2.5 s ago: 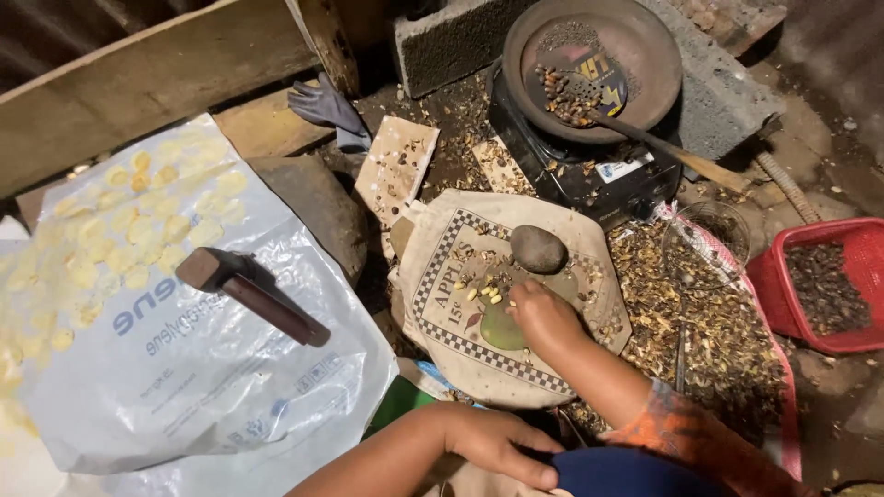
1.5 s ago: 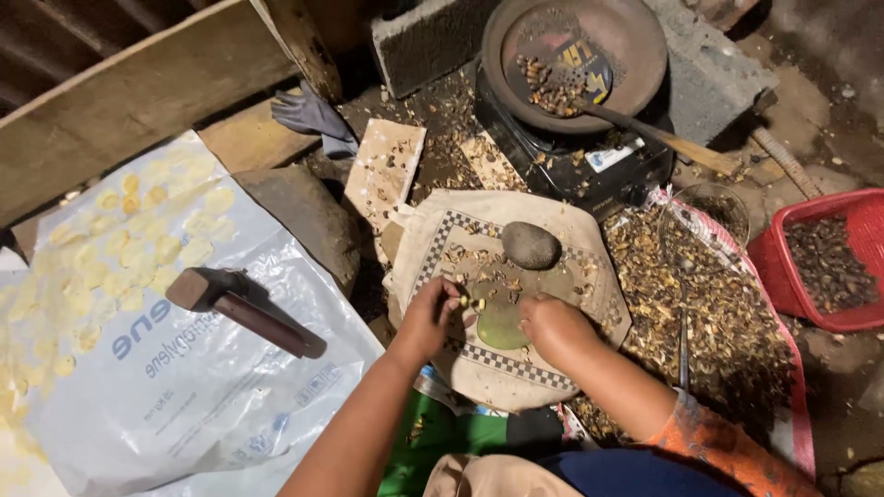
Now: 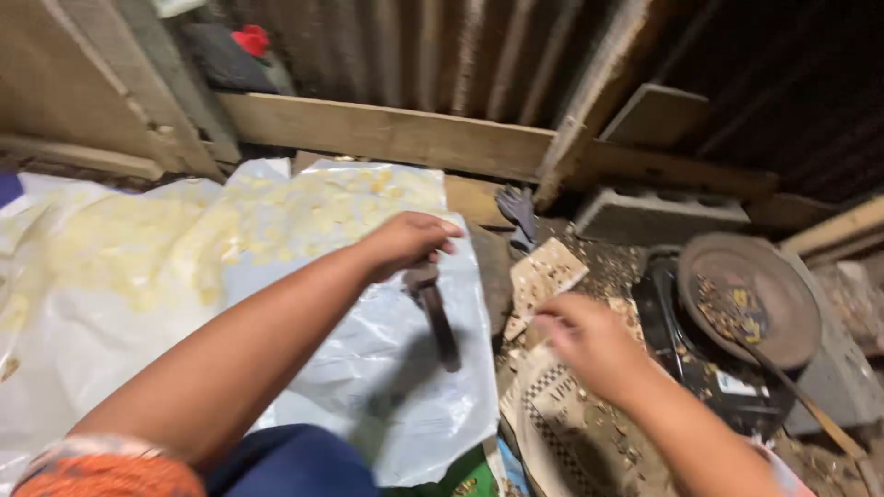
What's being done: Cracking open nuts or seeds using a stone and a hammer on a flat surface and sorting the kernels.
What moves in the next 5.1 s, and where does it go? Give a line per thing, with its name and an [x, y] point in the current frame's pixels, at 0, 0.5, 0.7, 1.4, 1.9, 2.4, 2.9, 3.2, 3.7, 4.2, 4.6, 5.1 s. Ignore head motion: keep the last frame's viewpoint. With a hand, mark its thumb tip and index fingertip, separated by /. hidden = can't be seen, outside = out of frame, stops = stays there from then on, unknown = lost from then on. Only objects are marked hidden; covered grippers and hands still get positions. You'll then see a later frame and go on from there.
hammer with square head: [432, 309] [413, 290] [423, 310] [434, 210] [404, 247] [406, 224] [405, 247] [395, 245] [388, 216] [377, 242] [376, 228] [364, 259]
left hand: [443, 232]/[456, 235] [325, 266]/[324, 258] [330, 265]/[329, 250] [380, 258]/[374, 251] [347, 265]/[340, 257] [373, 256]/[363, 253] [337, 265]/[331, 257] [332, 264]/[327, 260] [354, 259]/[349, 251] [313, 277]/[314, 267] [348, 263]/[348, 257] [315, 268]/[312, 255]
right hand: [540, 323]/[534, 317] [404, 302]/[419, 294] [412, 319]/[430, 304] [407, 226]/[412, 250] [387, 256]/[410, 256] [380, 235]/[389, 253] [386, 259]/[413, 258] [381, 256]/[406, 256] [366, 229]/[379, 241] [362, 253]/[391, 253] [362, 238]/[379, 252] [354, 270]/[377, 269]

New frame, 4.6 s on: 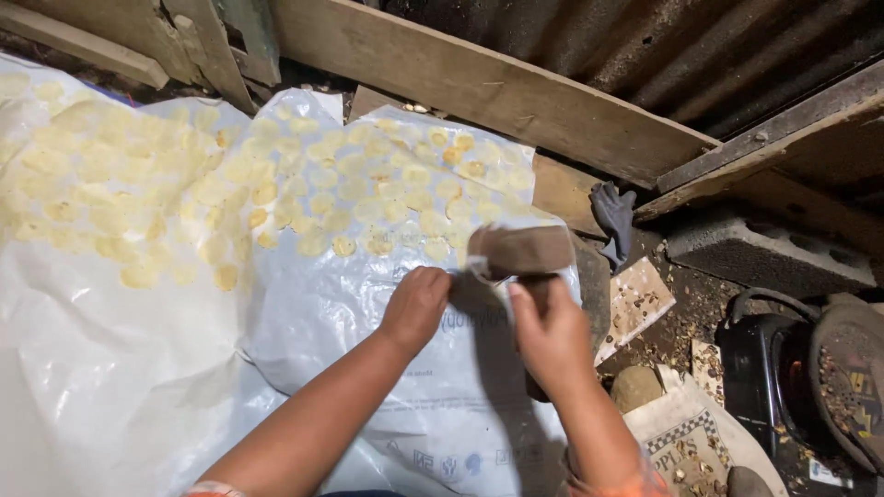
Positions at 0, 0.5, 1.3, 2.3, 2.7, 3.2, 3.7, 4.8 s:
hammer with square head: [532, 283] [476, 294] [523, 265] [441, 286] [439, 275] [409, 265] [408, 279] [522, 375]
left hand: [450, 292]/[451, 284] [413, 296]/[413, 280] [415, 281]/[414, 273] [370, 314]/[376, 296] [369, 288]/[384, 273] [361, 276]/[355, 246] [343, 276]/[350, 259] [353, 278]/[330, 229]
right hand: [510, 293]/[525, 313] [464, 310]/[487, 308] [480, 278]/[491, 298] [431, 304]/[459, 292] [429, 289]/[453, 288] [409, 280]/[426, 278] [398, 282]/[425, 281] [681, 446]/[696, 434]

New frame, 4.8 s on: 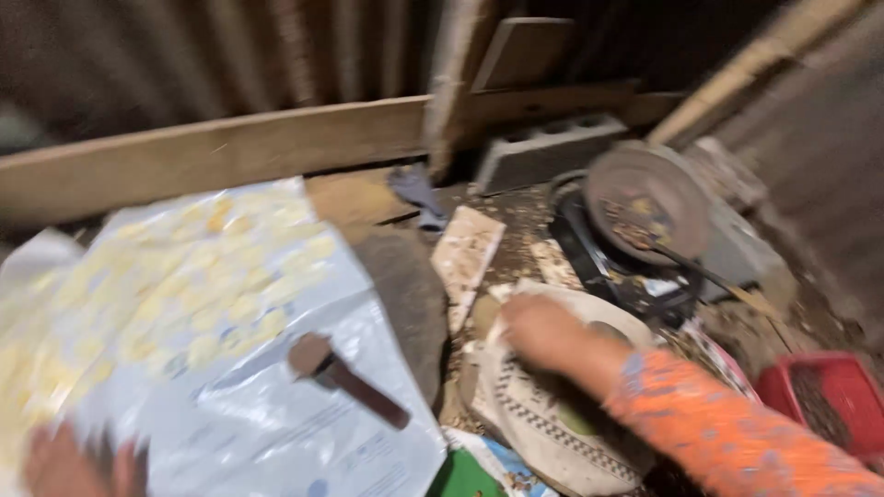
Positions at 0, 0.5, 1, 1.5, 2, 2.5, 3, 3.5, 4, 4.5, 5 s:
round grey stone: hidden [605, 342] [605, 342] [607, 340] [610, 337] [611, 372] [611, 372] [603, 367] [601, 368] [596, 357] [606, 355]
handful of roasted nuts: hidden hidden [600, 206] [562, 368] hidden hidden hidden hidden hidden hidden [591, 370]
right hand: [510, 340]/[516, 322] [639, 224]/[642, 230] [609, 218]/[611, 215] [595, 340]/[586, 323] [609, 361]/[608, 326] [621, 379]/[623, 351] [613, 375]/[615, 353] [605, 376]/[600, 349] [602, 377]/[599, 347] [598, 360]/[596, 338] [606, 366]/[602, 337]

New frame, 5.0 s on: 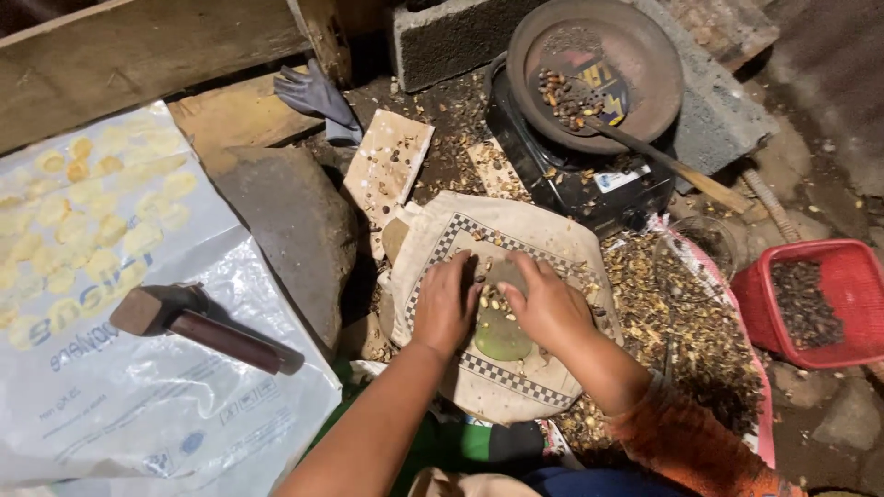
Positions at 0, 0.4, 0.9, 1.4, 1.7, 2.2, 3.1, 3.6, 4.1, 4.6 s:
round grey stone: [510, 280] [499, 268] [480, 275] [532, 260] [541, 270] stops
handful of roasted nuts: [495, 300] [495, 300] [495, 300] [495, 300] [495, 300] [495, 300] [458, 318] [449, 316] [452, 313] hidden
left hand: [476, 288]/[463, 253] [467, 304]/[466, 291] [459, 302]/[449, 274] [456, 305]/[457, 292] [478, 308]/[479, 287] [481, 299]/[480, 293] [449, 305]/[462, 319] [449, 321]/[463, 299] [448, 282]/[457, 296] outside/[42, 276]
right hand: [505, 294]/[506, 260] [493, 280]/[493, 249] [476, 291]/[467, 263] [522, 277]/[511, 239] [515, 316]/[520, 309] [519, 319]/[527, 316] [486, 321]/[480, 312] [495, 315]/[491, 308] [511, 300]/[499, 281] [219, 353]/[242, 311]

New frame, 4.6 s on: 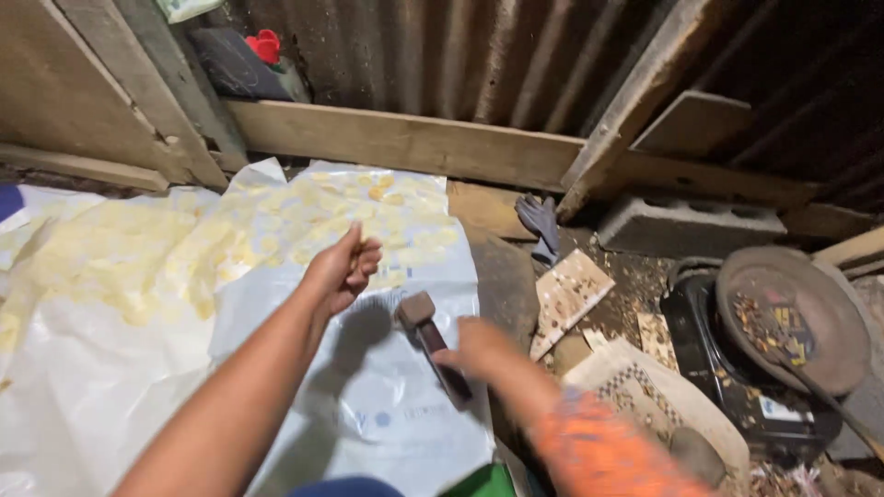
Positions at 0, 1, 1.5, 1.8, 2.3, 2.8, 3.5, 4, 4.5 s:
hammer with square head: [432, 341] [468, 257] [492, 207] [460, 254] [462, 239] [437, 268] [438, 273] [438, 277] [435, 347]
left hand: [361, 226]/[383, 245] [414, 265]/[417, 257] [444, 258]/[443, 241] [386, 274]/[386, 266] [422, 269]/[423, 253] [361, 286]/[365, 276] [356, 269]/[342, 250] [332, 300]/[305, 269] [240, 301]/[216, 279]
right hand: [436, 355]/[456, 334] [459, 266]/[483, 270] [472, 222]/[486, 229] [451, 264]/[474, 265] [448, 250]/[471, 260] [432, 280]/[458, 281] [432, 281]/[456, 282] [432, 287]/[456, 287] [453, 348]/[450, 342]

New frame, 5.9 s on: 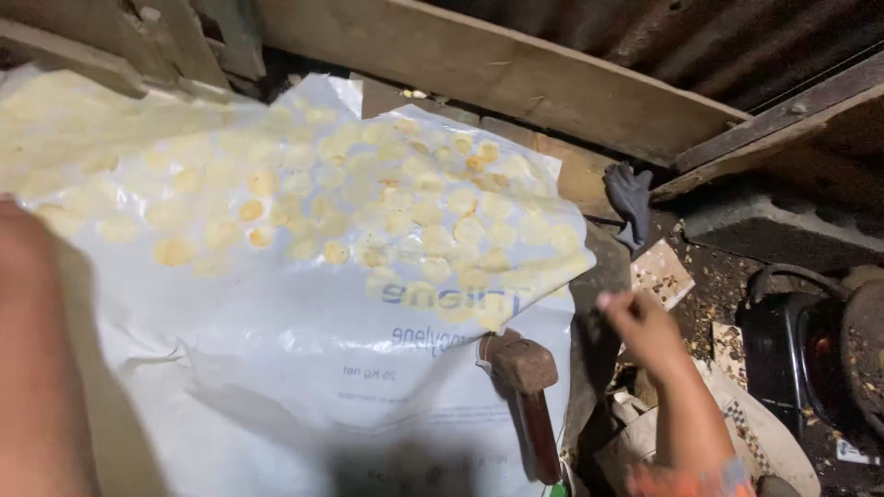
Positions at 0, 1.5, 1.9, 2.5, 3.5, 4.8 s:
pale blue printed plastic sheet: [387, 304] [545, 253] stops
right hand: [595, 309]/[603, 316] outside outside outside outside outside

